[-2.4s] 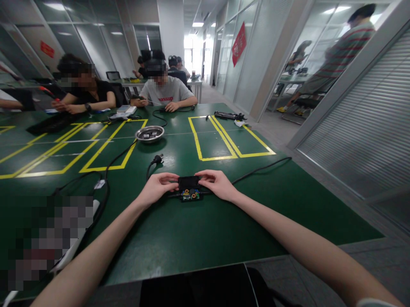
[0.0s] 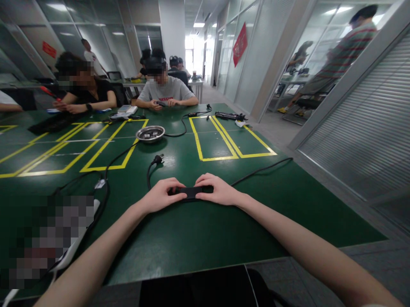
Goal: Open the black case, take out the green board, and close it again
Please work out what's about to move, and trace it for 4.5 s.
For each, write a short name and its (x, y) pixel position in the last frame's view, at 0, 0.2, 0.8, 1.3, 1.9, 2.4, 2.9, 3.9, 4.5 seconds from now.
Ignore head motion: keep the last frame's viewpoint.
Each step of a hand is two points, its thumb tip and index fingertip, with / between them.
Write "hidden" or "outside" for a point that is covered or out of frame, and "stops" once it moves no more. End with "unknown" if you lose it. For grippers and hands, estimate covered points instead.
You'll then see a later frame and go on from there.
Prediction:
black plastic case lid: (190, 192) (191, 192) (192, 191) (194, 186) (194, 187) (210, 164) (261, 148) (246, 155) (260, 150)
black plastic case base: (191, 198) (191, 197) (192, 196) (194, 191) (194, 193) (210, 169) (260, 151) (246, 158) (254, 154)
left hand: (187, 195)/(187, 193) (190, 198)/(185, 195) (192, 197)/(185, 195) (190, 189)/(187, 192) (192, 194)/(191, 182) (192, 192)/(194, 170) (191, 198)/(195, 186) stops
right hand: (194, 198)/(192, 192) (194, 201)/(193, 192) (194, 198)/(195, 192) (193, 193)/(187, 185) (193, 198)/(188, 183) (206, 172)/(205, 160) (254, 149)/(259, 146) (242, 157)/(243, 150) (254, 151)/(258, 147)

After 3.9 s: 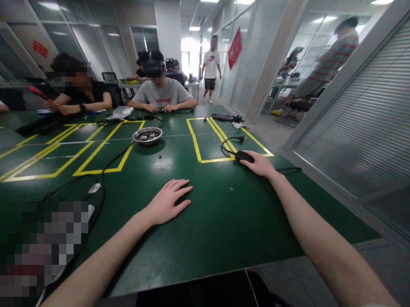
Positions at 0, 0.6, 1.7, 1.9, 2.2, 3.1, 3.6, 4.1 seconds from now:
black plastic case lid: (244, 156) (257, 152) (262, 151) (259, 152) (233, 160) (187, 180) stops
black plastic case base: (243, 159) (251, 155) (252, 158) (250, 158) (225, 169) (194, 218) (194, 208) (191, 207)
green circuit board with power cord: hidden (259, 151) (263, 151) (261, 153) (233, 161) (196, 192) (191, 191) (187, 192)
right hand: (240, 159)/(240, 152) (252, 152)/(255, 148) (252, 151)/(259, 149) (251, 154)/(255, 153) (225, 165)/(227, 162) (205, 189)/(205, 186) (199, 186)/(203, 188) (196, 189)/(197, 188)

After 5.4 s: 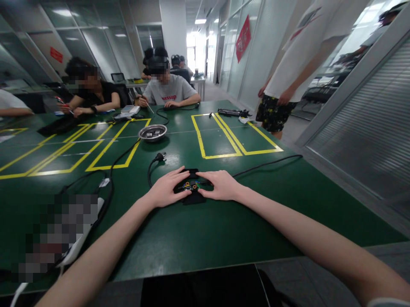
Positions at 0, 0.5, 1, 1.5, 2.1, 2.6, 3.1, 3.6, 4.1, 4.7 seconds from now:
black plastic case base: (193, 198) (193, 197) (193, 197) (193, 197) (193, 197) (193, 199) (193, 191) (194, 186) stops
green circuit board with power cord: (192, 187) (193, 184) (190, 184) (190, 187) (191, 194) (192, 196) (193, 189) (193, 183) stops
left hand: (189, 192)/(191, 175) (181, 180)/(172, 188) (180, 175)/(173, 188) (182, 180)/(166, 187) (178, 194)/(166, 192) (178, 197)/(166, 195) (179, 189)/(179, 190) (180, 185)/(183, 188) (186, 193)/(183, 186) (189, 190)/(189, 168)
right hand: (197, 190)/(194, 174) (204, 180)/(206, 182) (202, 175)/(207, 181) (206, 177)/(222, 185) (208, 188)/(224, 191) (209, 191)/(226, 189) (206, 183)/(209, 187) (206, 183)/(202, 182) (203, 187)/(202, 184) (198, 189)/(193, 166)

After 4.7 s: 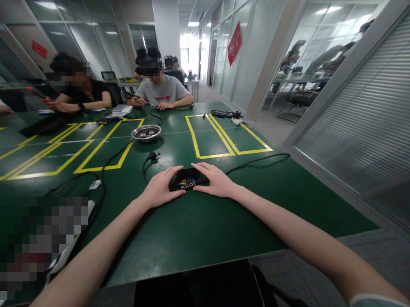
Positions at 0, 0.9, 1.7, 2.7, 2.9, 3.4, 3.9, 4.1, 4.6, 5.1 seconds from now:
black plastic case lid: (187, 173) (185, 182) (190, 181) (190, 182) (192, 181) (193, 182) (191, 185) (192, 182) stops
left hand: (184, 190)/(184, 168) (185, 191)/(186, 181) (188, 188)/(188, 179) (188, 187)/(186, 183) (188, 186)/(186, 181) (191, 190)/(195, 175) (191, 193)/(193, 179) stops
right hand: (193, 188)/(188, 166) (194, 189)/(190, 184) (194, 186)/(190, 180) (192, 190)/(195, 184) (191, 190)/(190, 180) (195, 179)/(193, 180) (197, 192)/(195, 185) (197, 194)/(195, 184) (196, 190)/(194, 182) (196, 190)/(195, 183)

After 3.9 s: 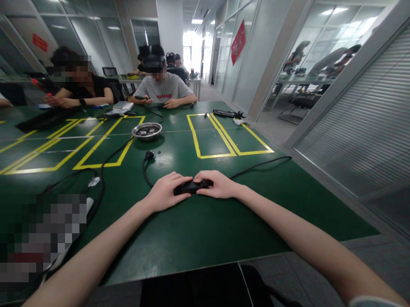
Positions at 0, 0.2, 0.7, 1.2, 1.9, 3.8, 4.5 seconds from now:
black plastic case lid: (191, 185) (192, 183) (192, 183) (193, 182) (205, 160) (255, 147) (193, 178)
black plastic case base: (191, 191) (192, 188) (192, 187) (193, 186) (204, 164) (248, 151) (194, 204)
green circuit board with power cord: hidden hidden hidden hidden hidden (256, 148) (195, 184)
left hand: (190, 193)/(192, 179) (189, 191)/(191, 179) (189, 191)/(190, 179) (189, 190)/(190, 180) (182, 185)/(189, 172) (183, 188)/(190, 185) (190, 199)/(193, 178)
right hand: (196, 192)/(195, 185) (197, 194)/(195, 185) (195, 190)/(193, 182) (195, 190)/(195, 183) (208, 166)/(204, 157) (255, 151)/(255, 143) (203, 184)/(190, 176)

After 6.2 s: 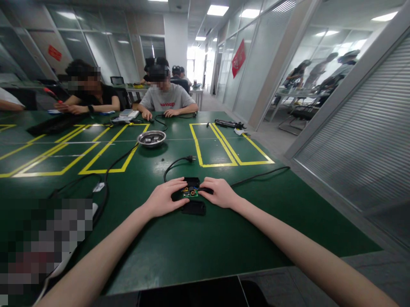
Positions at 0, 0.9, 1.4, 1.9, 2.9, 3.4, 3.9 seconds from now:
black plastic case base: (193, 207) (193, 203) (192, 206) (192, 201) stops
green circuit board with power cord: (190, 192) (193, 190) (192, 204) (192, 198) stops
left hand: (187, 200)/(189, 186) (181, 193)/(184, 194) (181, 205)/(181, 207) (181, 198)/(177, 204) (186, 204)/(187, 183) (186, 202)/(189, 178) (186, 203)/(190, 180)
right hand: (199, 193)/(199, 191) (203, 189)/(200, 189) (203, 204)/(204, 205) (205, 198)/(202, 197) (196, 192)/(191, 186) (201, 189)/(194, 180) (200, 187)/(195, 185)

